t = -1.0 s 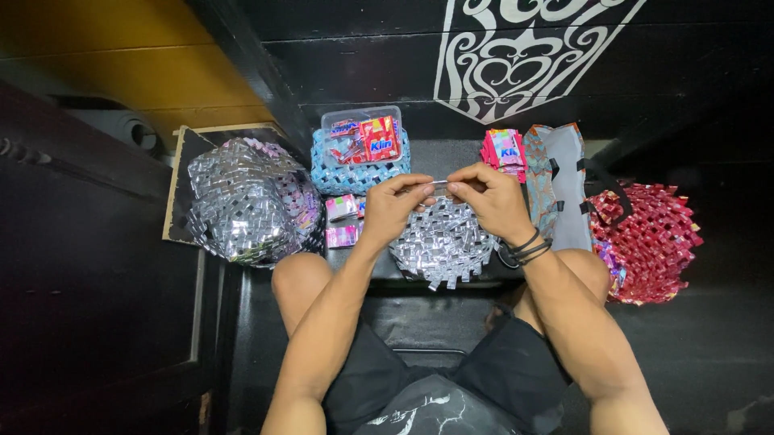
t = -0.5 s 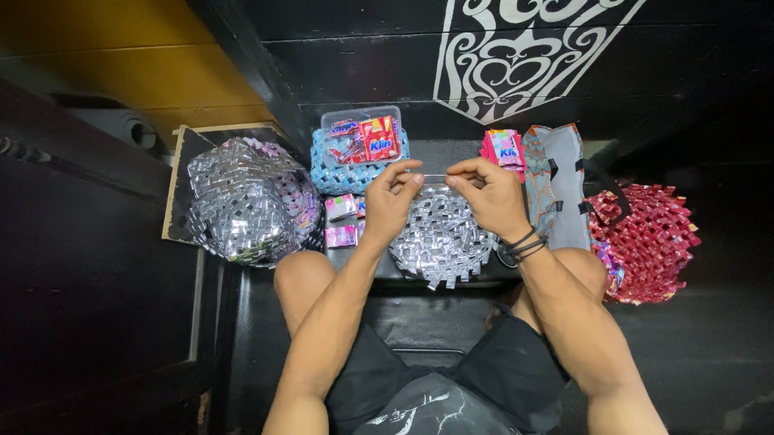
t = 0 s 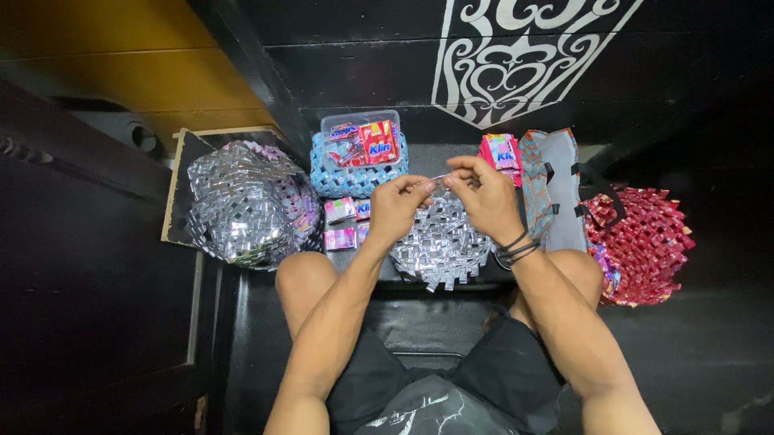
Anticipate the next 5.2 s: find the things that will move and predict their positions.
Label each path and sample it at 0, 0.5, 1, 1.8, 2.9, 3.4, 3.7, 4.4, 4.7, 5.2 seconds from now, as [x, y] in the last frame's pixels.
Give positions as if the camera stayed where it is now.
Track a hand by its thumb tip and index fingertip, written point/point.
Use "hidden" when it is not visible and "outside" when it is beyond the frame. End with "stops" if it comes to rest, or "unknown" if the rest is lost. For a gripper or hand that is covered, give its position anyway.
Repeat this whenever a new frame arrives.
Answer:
right hand: [448, 180]/[449, 164] [454, 177]/[460, 166] [441, 186]/[444, 179] stops

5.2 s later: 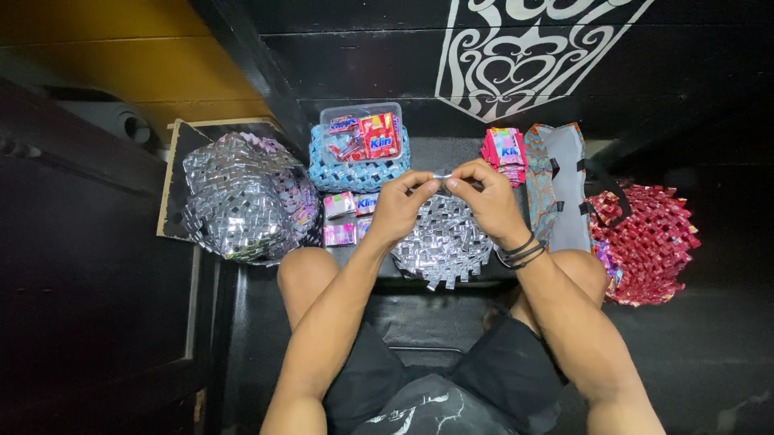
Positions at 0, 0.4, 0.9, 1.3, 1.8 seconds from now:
left hand: [438, 183]/[440, 179] [443, 189]/[441, 181] [443, 185]/[438, 179] [435, 181]/[419, 163] [440, 187]/[431, 165]

